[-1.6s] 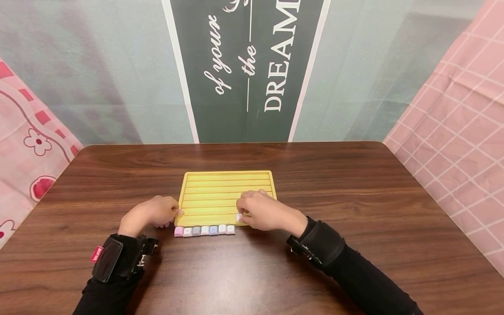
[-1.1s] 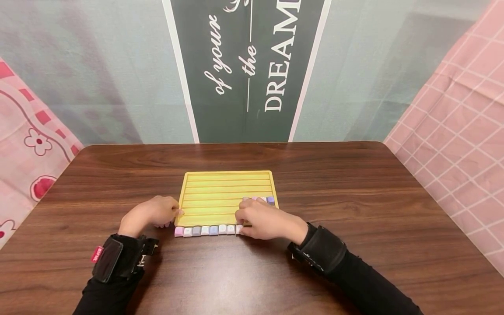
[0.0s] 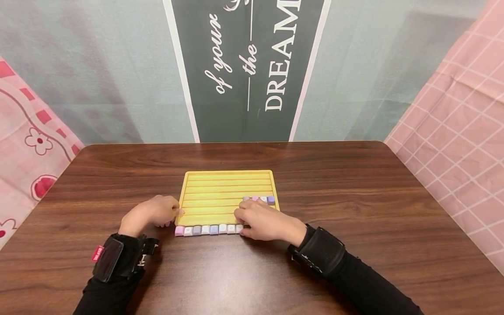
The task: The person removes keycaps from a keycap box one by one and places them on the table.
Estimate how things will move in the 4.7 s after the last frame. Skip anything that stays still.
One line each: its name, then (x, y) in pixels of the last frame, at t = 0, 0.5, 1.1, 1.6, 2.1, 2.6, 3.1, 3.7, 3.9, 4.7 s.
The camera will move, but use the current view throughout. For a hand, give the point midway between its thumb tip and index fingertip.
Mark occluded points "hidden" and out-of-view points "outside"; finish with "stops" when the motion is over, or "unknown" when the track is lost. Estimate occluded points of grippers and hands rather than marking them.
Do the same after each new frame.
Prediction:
right hand: (247, 233) (246, 233) (246, 227) (250, 201) stops

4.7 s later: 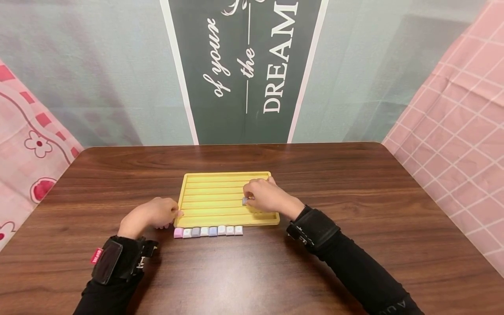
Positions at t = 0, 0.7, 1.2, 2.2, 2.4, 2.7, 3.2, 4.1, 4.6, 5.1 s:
gray keycap: (245, 201) (246, 202) (246, 208) (248, 222) (247, 225) (247, 230) stops
right hand: (250, 204) (251, 205) (252, 213) (254, 225) (254, 229) (255, 235) (254, 237) (253, 235) (252, 231) (256, 213)

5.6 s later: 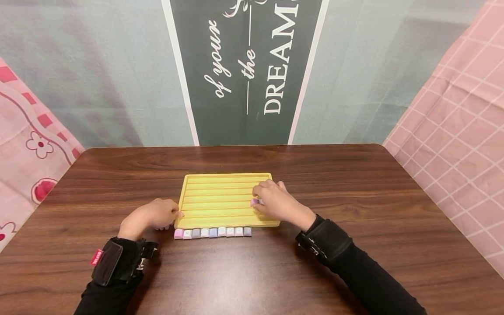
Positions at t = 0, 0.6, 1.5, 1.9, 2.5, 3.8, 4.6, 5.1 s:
pink keycap: (254, 202) (254, 203) (254, 203) (255, 202) (255, 208) (256, 230) stops
right hand: (259, 205) (259, 207) (259, 207) (259, 208) (259, 215) (261, 235) stops

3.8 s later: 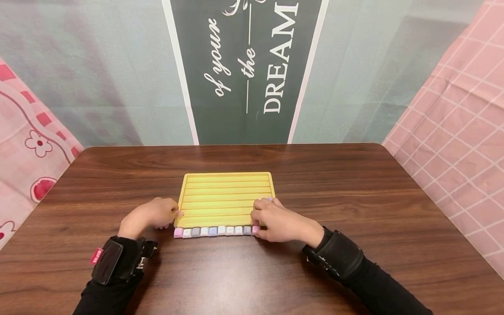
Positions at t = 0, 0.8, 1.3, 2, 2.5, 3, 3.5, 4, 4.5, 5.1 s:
right hand: (261, 234) (261, 234) (261, 233) (261, 223) (266, 204) (273, 198) (269, 203) stops

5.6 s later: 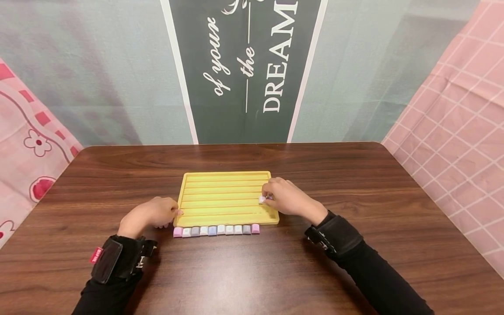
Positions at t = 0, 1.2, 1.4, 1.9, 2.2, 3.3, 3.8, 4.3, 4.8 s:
white keycap: (261, 199) (265, 206) (265, 209) (265, 215) (265, 218) (264, 228) stops
right hand: (268, 203) (272, 210) (272, 213) (272, 219) (273, 222) (273, 232) stops

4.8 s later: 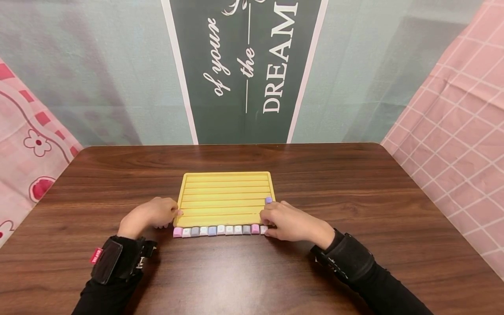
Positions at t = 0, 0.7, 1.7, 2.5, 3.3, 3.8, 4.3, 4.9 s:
right hand: (272, 234) (270, 233) (269, 233) (270, 233) (273, 219) (275, 208) (275, 204) (273, 203)

